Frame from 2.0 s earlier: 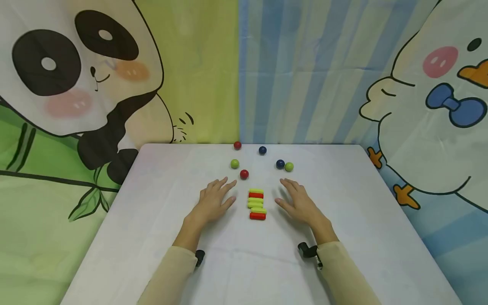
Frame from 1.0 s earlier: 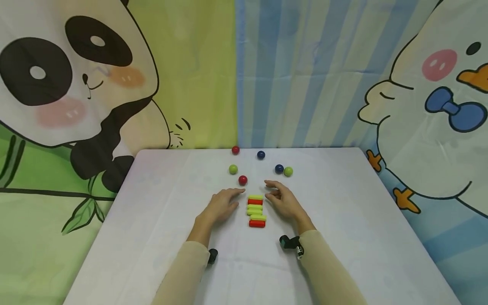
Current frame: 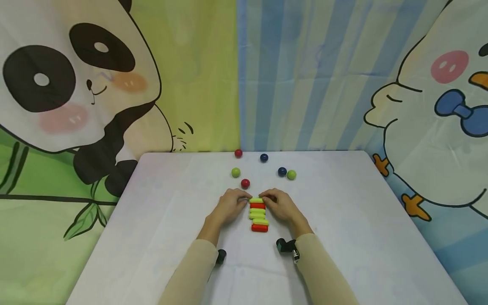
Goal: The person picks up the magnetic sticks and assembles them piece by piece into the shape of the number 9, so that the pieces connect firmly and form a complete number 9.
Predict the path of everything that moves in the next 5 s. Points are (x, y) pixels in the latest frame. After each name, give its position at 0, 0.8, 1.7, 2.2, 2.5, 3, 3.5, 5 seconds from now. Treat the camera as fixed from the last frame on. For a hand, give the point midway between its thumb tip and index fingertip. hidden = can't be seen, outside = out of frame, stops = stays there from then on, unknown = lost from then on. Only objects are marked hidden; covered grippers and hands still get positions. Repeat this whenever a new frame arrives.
yellow magnetic stick: (256, 201) (255, 199) (258, 191) stops
dark blue magnetic ball: (282, 172) (282, 172) (282, 172) (282, 172) (282, 172) (283, 174) (279, 179) (270, 189)
left hand: (247, 201) (248, 200) (251, 192) stops
right hand: (260, 198) (259, 199) (261, 191) (261, 191) (263, 187) (278, 173) (276, 178) (267, 189)

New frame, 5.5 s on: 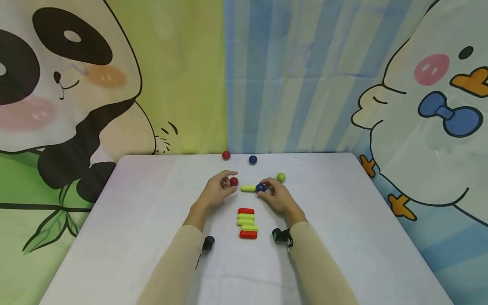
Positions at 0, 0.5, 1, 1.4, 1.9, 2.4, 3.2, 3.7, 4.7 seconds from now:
left hand: (234, 182) (235, 184) (234, 187) (232, 187) (235, 189) (236, 188) (235, 186) (235, 188) (241, 207)

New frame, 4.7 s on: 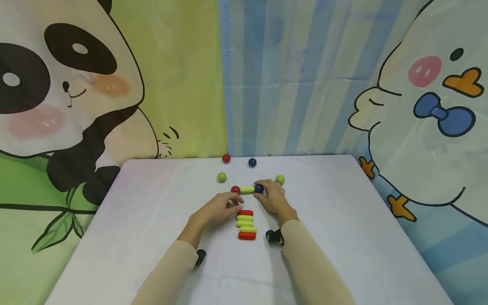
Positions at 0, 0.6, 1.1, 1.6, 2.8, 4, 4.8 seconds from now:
red magnetic stick: (246, 213) (249, 213) (246, 211) (241, 212) (235, 197) stops
left hand: (239, 208) (248, 211) (248, 208) (242, 212) (229, 198) (234, 198) (233, 198)

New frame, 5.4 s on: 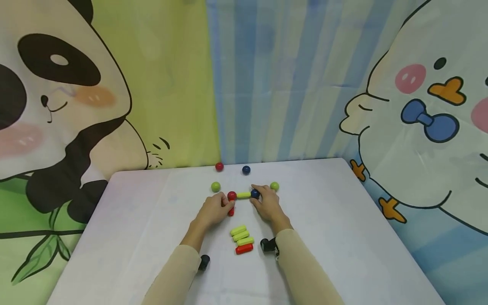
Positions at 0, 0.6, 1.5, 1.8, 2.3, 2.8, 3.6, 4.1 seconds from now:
red magnetic ball: (220, 167) (220, 167) hidden hidden (223, 171) (224, 181) (217, 207) (220, 212)
left hand: (228, 205) (216, 178) (222, 171) (221, 173) (223, 167) (227, 179) (220, 206) (222, 213)
right hand: (250, 192) (249, 193) (249, 191) (249, 191) (249, 191) (247, 190) (232, 196) (230, 203)

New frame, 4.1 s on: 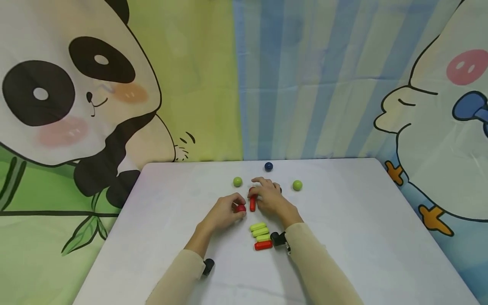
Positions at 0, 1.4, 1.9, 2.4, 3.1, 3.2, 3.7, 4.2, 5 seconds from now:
red magnetic ball: (241, 209) (250, 215) (249, 214) (252, 213) stops
right hand: (251, 200) (257, 190) (274, 190) (275, 191) (273, 187) (273, 187) (269, 193) (257, 214) (255, 228)

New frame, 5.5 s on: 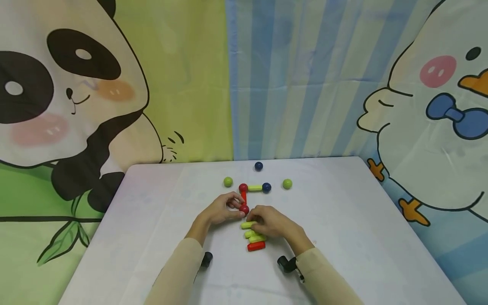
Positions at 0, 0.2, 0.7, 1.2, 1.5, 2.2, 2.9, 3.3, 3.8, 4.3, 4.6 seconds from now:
yellow magnetic stick: (249, 225) (247, 224) (255, 217) (260, 210) stops
left hand: (242, 209) (242, 209) (242, 210) (242, 210) (242, 210) (242, 210) (253, 210) stops
right hand: (248, 225) (247, 226) (253, 219) (259, 212) (257, 213) (258, 209) (257, 209) (260, 209) (259, 217) (252, 231) (254, 233)

